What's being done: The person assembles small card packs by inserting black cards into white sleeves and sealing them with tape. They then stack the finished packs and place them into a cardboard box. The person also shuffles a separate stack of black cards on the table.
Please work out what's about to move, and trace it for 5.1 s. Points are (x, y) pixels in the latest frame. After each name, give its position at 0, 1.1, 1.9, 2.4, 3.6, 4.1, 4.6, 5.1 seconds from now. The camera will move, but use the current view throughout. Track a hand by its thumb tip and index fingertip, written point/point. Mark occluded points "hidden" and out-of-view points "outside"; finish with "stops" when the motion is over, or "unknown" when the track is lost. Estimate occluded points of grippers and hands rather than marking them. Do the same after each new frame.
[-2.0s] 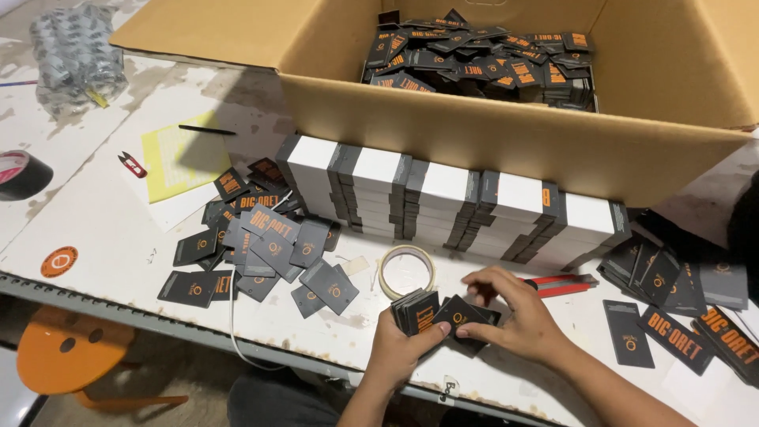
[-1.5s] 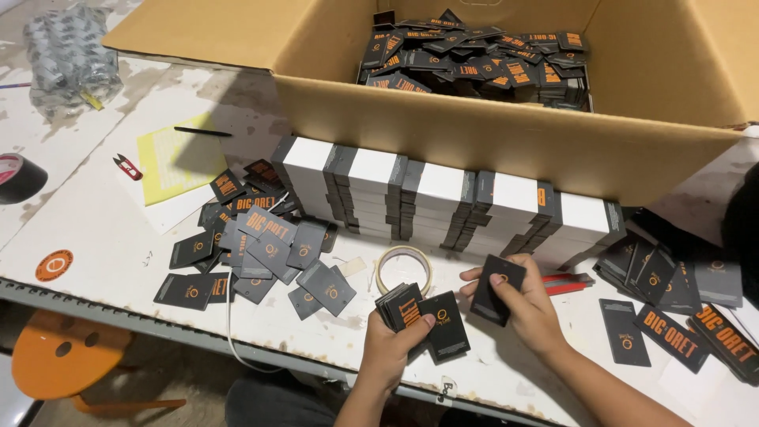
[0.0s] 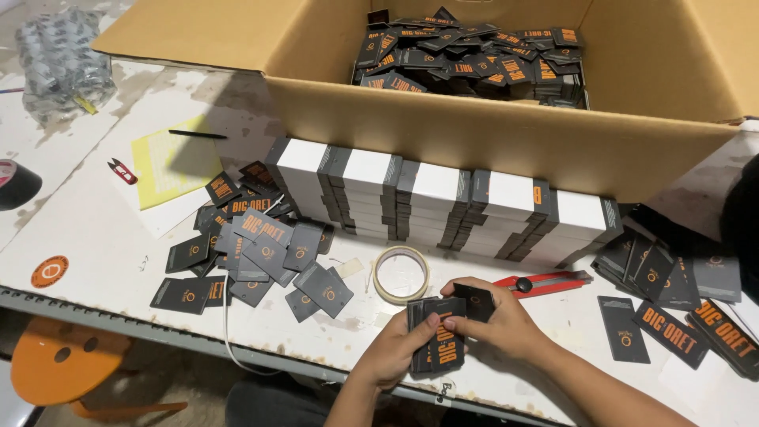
loose bunch of black cards with orange print: (434, 333) (413, 309) (408, 308) (434, 320) (422, 315) (397, 302) (390, 304) (401, 299)
squared stack of black cards with orange logo: (474, 304) (482, 302) (470, 323) (482, 310) (496, 288) (477, 309) (484, 310) (481, 313)
left hand: (436, 316)/(450, 312) (429, 307)/(422, 287) (423, 311)/(415, 293) (449, 329)/(441, 312) (428, 308)/(420, 296) (424, 299)/(415, 287) (418, 295)/(411, 293) (437, 296)/(422, 288)
right hand: (445, 323)/(444, 296) (441, 325)/(455, 296) (444, 322)/(436, 302) (476, 320)/(439, 279) (491, 272)/(468, 245) (450, 338)/(444, 314) (450, 333)/(454, 306) (455, 342)/(460, 329)

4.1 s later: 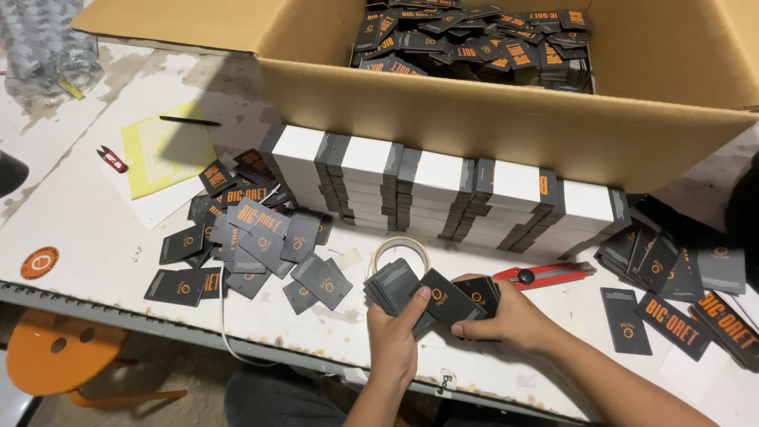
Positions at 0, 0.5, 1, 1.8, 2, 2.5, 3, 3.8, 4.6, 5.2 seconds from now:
loose bunch of black cards with orange print: (397, 293) (390, 295) (402, 290) (406, 294) (419, 294) (419, 297) (425, 300) (412, 297) (412, 298) (420, 303)
squared stack of black cards with orange logo: (479, 300) (486, 301) (483, 305) (479, 292) (466, 307) (482, 295) (488, 290) (476, 312) (510, 280) (488, 294)
left hand: (425, 291)/(415, 278) (419, 286)/(412, 284) (438, 288)/(423, 279) (439, 296)/(423, 289) (445, 307)/(441, 291) (416, 286)/(438, 283) (447, 302)/(447, 296) (440, 294)/(439, 293) (411, 287)/(423, 279) (440, 299)/(433, 285)
right hand: (451, 330)/(445, 305) (451, 325)/(455, 297) (457, 334)/(461, 321) (488, 293)/(449, 301) (449, 335)/(432, 294) (476, 292)/(452, 262) (462, 315)/(455, 278) (463, 319)/(434, 284) (513, 265)/(498, 260) (454, 305)/(463, 289)

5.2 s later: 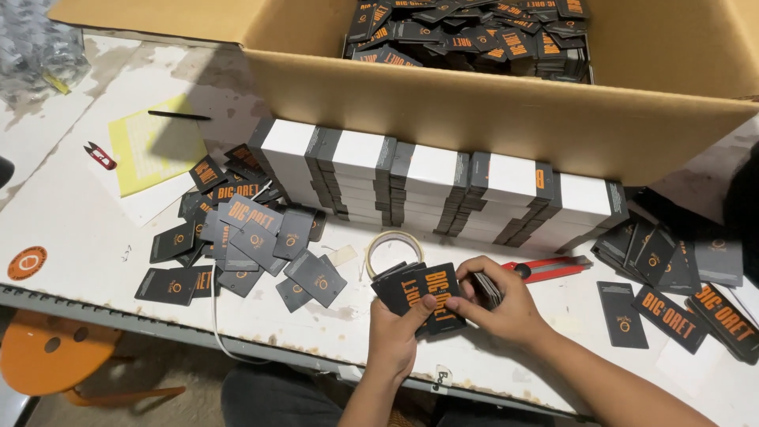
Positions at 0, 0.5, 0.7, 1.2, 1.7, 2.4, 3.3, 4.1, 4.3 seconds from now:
squared stack of black cards with orange logo: (484, 289) (478, 302) (499, 276) (477, 298) (488, 279) (495, 284) (503, 279) (487, 284) (481, 286)
left hand: (435, 295)/(428, 281) (444, 296)/(442, 292) (422, 288)/(415, 277) (426, 295)/(425, 294) (442, 306)/(439, 297) (407, 284)/(410, 277) (426, 286)/(430, 285) (433, 291)/(437, 290) (431, 292)/(437, 292)
right hand: (449, 301)/(458, 284) (446, 321)/(448, 297) (463, 287)/(475, 268) (445, 305)/(457, 301) (484, 297)/(454, 259) (469, 295)/(473, 281) (481, 278)/(478, 270) (507, 286)/(470, 268) (448, 309)/(461, 265)

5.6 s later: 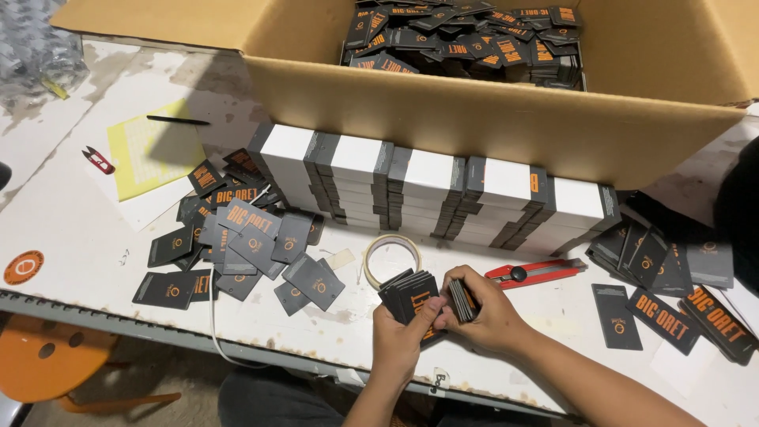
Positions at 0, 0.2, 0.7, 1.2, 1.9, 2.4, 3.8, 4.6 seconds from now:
loose bunch of black cards with orange print: (413, 302) (412, 296) (424, 287) (419, 293) (402, 287) (409, 293) (403, 290) (412, 294)
squared stack of black cards with orange logo: (463, 300) (465, 299) (463, 297) (479, 273) (479, 286) (490, 302) (483, 291) (490, 277)
left hand: (438, 299)/(441, 301) (449, 301)/(438, 298) (465, 295)/(451, 282) (429, 275)/(439, 279) (408, 279)/(407, 266) (442, 297)/(429, 283) (418, 277)/(423, 274) (419, 277)/(422, 281)
right hand: (439, 310)/(447, 293) (433, 336)/(452, 293) (442, 315)/(443, 286) (480, 276)/(449, 260) (446, 294)/(456, 288) (470, 292)/(468, 281) (445, 308)/(481, 297) (469, 294)/(469, 275)

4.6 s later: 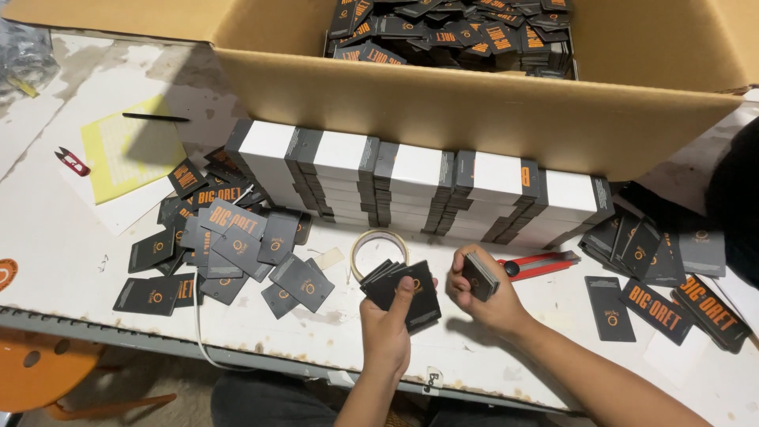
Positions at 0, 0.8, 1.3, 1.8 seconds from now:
squared stack of black cards with orange logo: (479, 276) (482, 264) (482, 277) (461, 286)
left hand: (408, 276)/(412, 280) (412, 279)/(410, 267) (427, 288)/(428, 287) (416, 278)/(429, 281)
right hand: (458, 295)/(458, 274) (466, 269)/(455, 227) (458, 318)/(461, 261) (446, 282)/(438, 253)

